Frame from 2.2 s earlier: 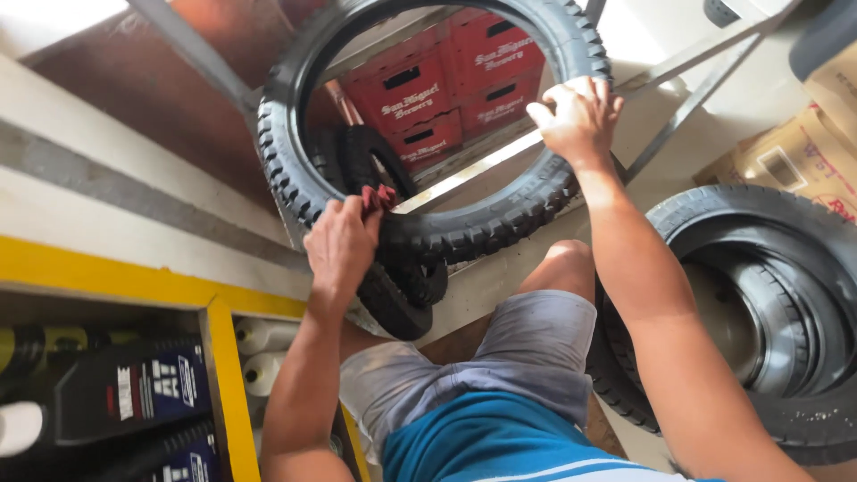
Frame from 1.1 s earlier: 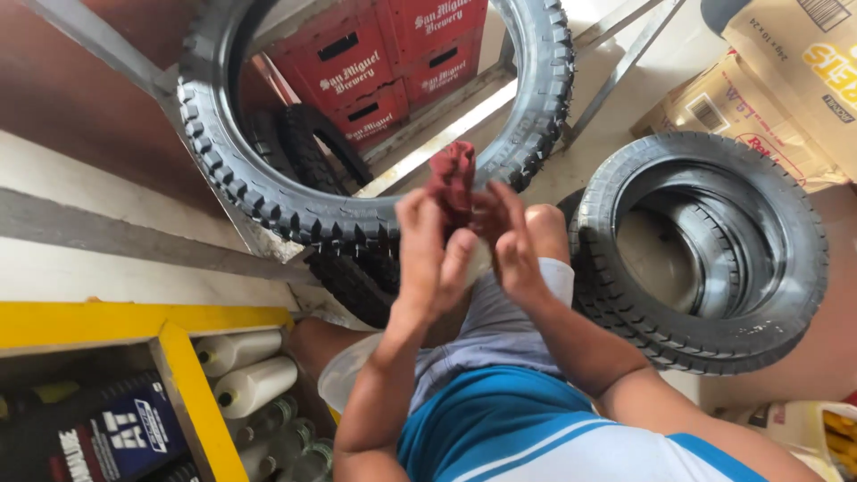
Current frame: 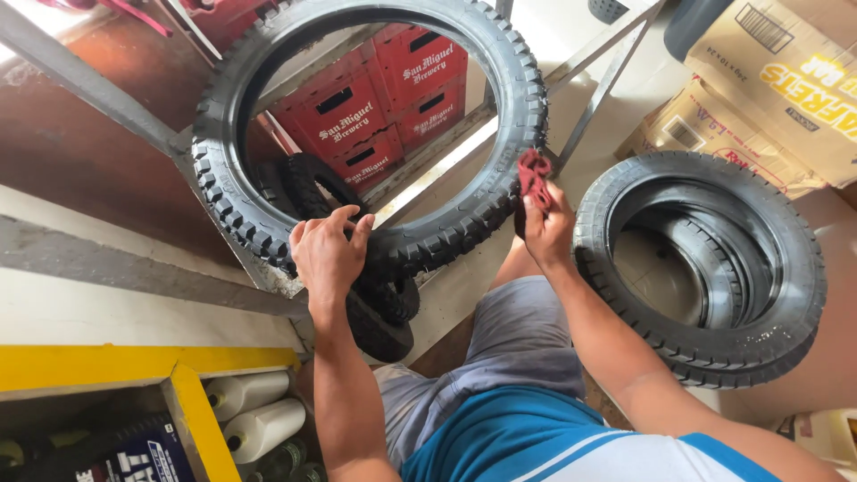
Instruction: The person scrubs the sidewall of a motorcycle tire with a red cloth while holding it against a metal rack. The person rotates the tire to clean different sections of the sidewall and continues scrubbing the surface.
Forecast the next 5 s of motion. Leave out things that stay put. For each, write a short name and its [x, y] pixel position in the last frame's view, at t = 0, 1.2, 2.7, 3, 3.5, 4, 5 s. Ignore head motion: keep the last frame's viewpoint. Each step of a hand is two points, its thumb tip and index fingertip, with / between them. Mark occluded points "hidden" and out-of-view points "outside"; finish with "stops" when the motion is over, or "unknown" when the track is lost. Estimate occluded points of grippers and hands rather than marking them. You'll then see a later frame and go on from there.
red cloth: [533, 181] [439, 322] [498, 215] [528, 169] [530, 162] [542, 186] [529, 183]
left hand: [371, 217]/[356, 212] [420, 297]/[421, 292] [455, 281]/[442, 243] [356, 208]/[338, 195] [363, 215]/[347, 212] stops
right hand: [528, 196]/[538, 184] [448, 356]/[421, 302] [499, 217]/[498, 190] [526, 181]/[540, 157] [527, 169]/[538, 152] [534, 195]/[554, 174] [523, 187]/[538, 167]

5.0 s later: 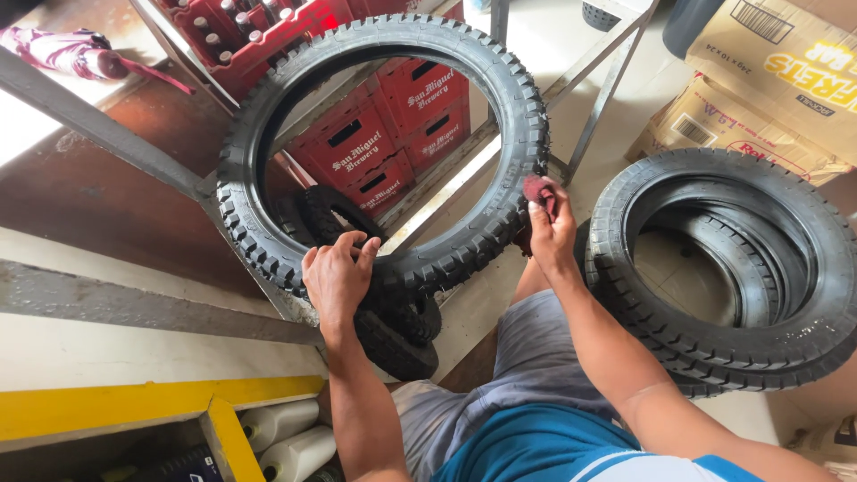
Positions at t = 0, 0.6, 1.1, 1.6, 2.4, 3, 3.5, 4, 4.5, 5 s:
red cloth: [538, 195] [533, 178] [526, 168] [544, 176] [540, 183] [524, 194] [534, 212] [536, 236] [509, 233] [503, 222]
black knobby motorcycle tire: [382, 153] [379, 158] [377, 163] [374, 163] stops
right hand: [532, 201]/[545, 180] [528, 184]/[536, 171] [522, 176]/[532, 160] [538, 182]/[546, 172] [539, 189]/[548, 175] [522, 203]/[531, 191] [533, 217]/[543, 204] [532, 241]/[541, 229] [505, 246]/[515, 228] [501, 232]/[510, 216]

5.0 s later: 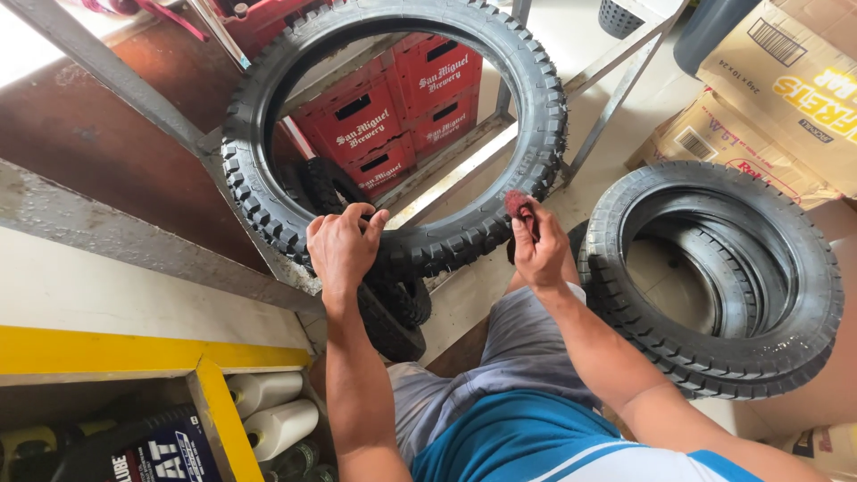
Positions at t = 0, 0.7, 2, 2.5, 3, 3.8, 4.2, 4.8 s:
red cloth: [520, 209] [529, 205] [525, 208] [556, 215] [535, 237] [541, 219] [528, 227] [427, 245]
left hand: [386, 213]/[370, 215] [387, 213]/[371, 214] [386, 213]/[370, 214] [388, 214]/[370, 215] [386, 212]/[370, 214] [386, 214]/[370, 214] [386, 212]/[370, 215] [412, 232]/[412, 232]
right hand: [516, 219]/[527, 203] [526, 213]/[537, 199] [524, 215]/[535, 199] [556, 219]/[567, 206] [532, 242]/[540, 234] [539, 225]/[551, 211] [524, 240]/[537, 228] [428, 254]/[431, 232]

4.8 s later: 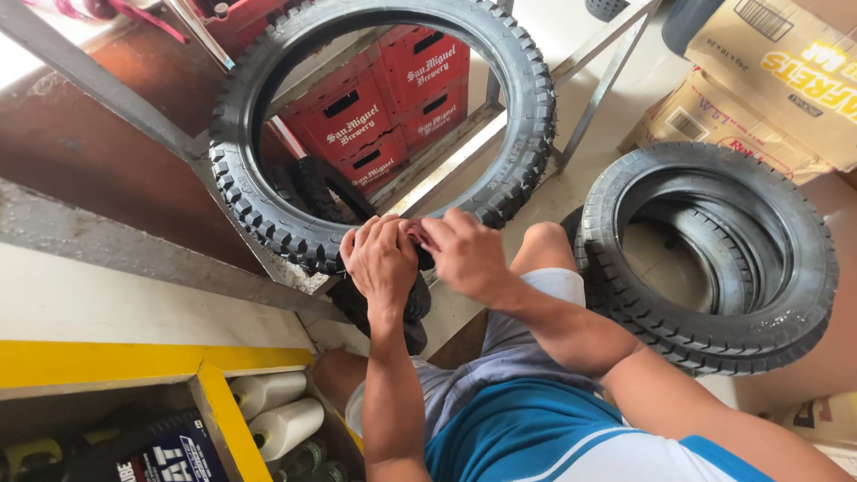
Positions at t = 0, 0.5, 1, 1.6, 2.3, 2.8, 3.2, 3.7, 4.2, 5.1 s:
red cloth: [419, 237] [541, 127] [425, 264] [434, 202] [403, 233] [501, 194] [374, 265] [238, 164] [271, 95] outside
black knobby motorcycle tire: [382, 127] [379, 130] [399, 121] [392, 120] [391, 126] [390, 127] [399, 123] [386, 120] [388, 120] [397, 101]
left hand: [404, 224]/[404, 225] [407, 223]/[404, 227] [372, 278]/[366, 232] [444, 220]/[423, 193] [408, 241]/[397, 225] [509, 202]/[496, 196] [352, 221]/[340, 225] [236, 175]/[235, 156] [231, 133]/[217, 133] outside
right hand: [420, 246]/[423, 224] [547, 137]/[556, 120] [426, 266]/[422, 239] [498, 111]/[512, 101] [510, 110]/[514, 109] [510, 116]/[513, 111] [507, 114]/[512, 110] [515, 116]/[517, 112] [516, 113]/[516, 107] [523, 98]/[525, 93]

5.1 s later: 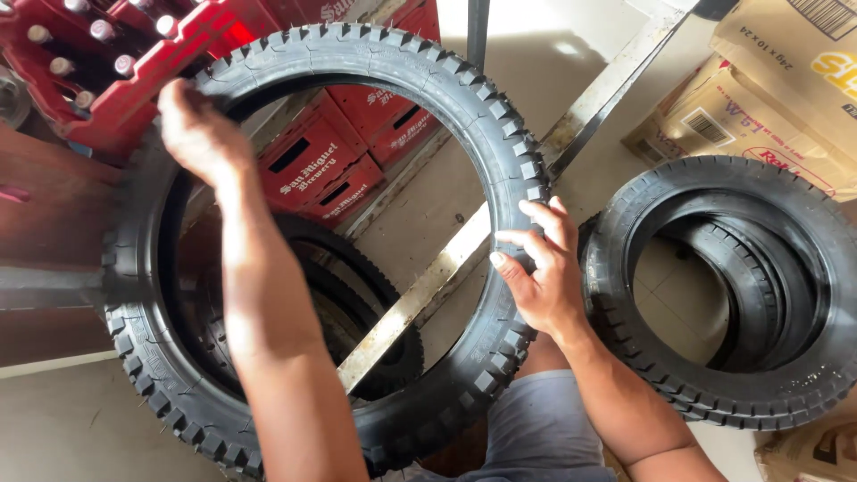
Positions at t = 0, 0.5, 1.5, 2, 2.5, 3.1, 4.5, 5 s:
red cloth: [194, 98] [404, 94] [448, 435] outside outside [529, 302] [547, 266] [538, 362]
black knobby motorcycle tire: [327, 252] [328, 263] [327, 270] [307, 333] [307, 333] [298, 342] [309, 337] [306, 336]
left hand: [198, 105]/[194, 87] [454, 84]/[463, 65] outside outside outside [332, 465]/[320, 445] [348, 464]/[333, 446] [347, 464]/[332, 446]
right hand: [497, 255]/[501, 237] [511, 268]/[509, 238] [568, 287]/[532, 248] outside outside [525, 308]/[532, 298] [542, 282]/[546, 265] [529, 377]/[534, 376]

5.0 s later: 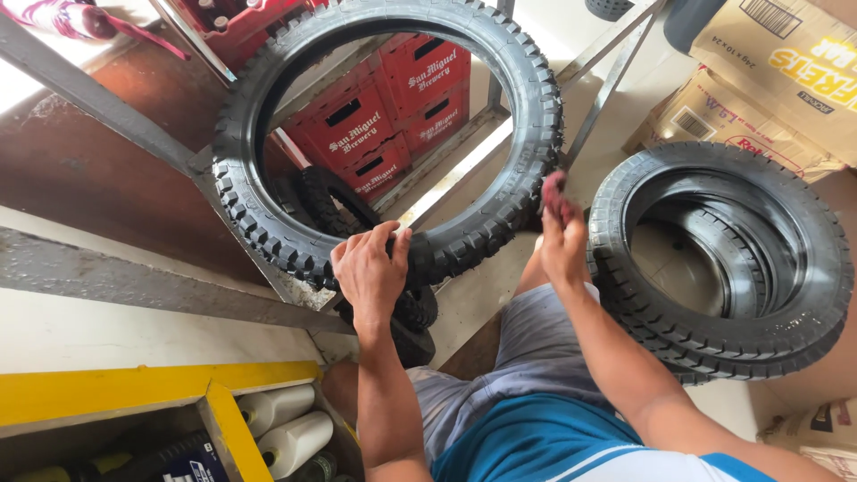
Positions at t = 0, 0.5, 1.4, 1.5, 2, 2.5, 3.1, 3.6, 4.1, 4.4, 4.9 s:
red cloth: [554, 195] [545, 169] [584, 117] [567, 129] [578, 173] [499, 271] [520, 242] [522, 234] [567, 178] [512, 265] [489, 267]
right hand: [548, 207]/[551, 211] [535, 181]/[539, 170] [570, 113]/[569, 127] [558, 135]/[571, 158] [575, 179]/[588, 165] [501, 291]/[493, 262] [510, 252]/[518, 231] [524, 252]/[519, 226] [557, 183]/[561, 177] [517, 291]/[509, 259] [494, 292]/[481, 261]

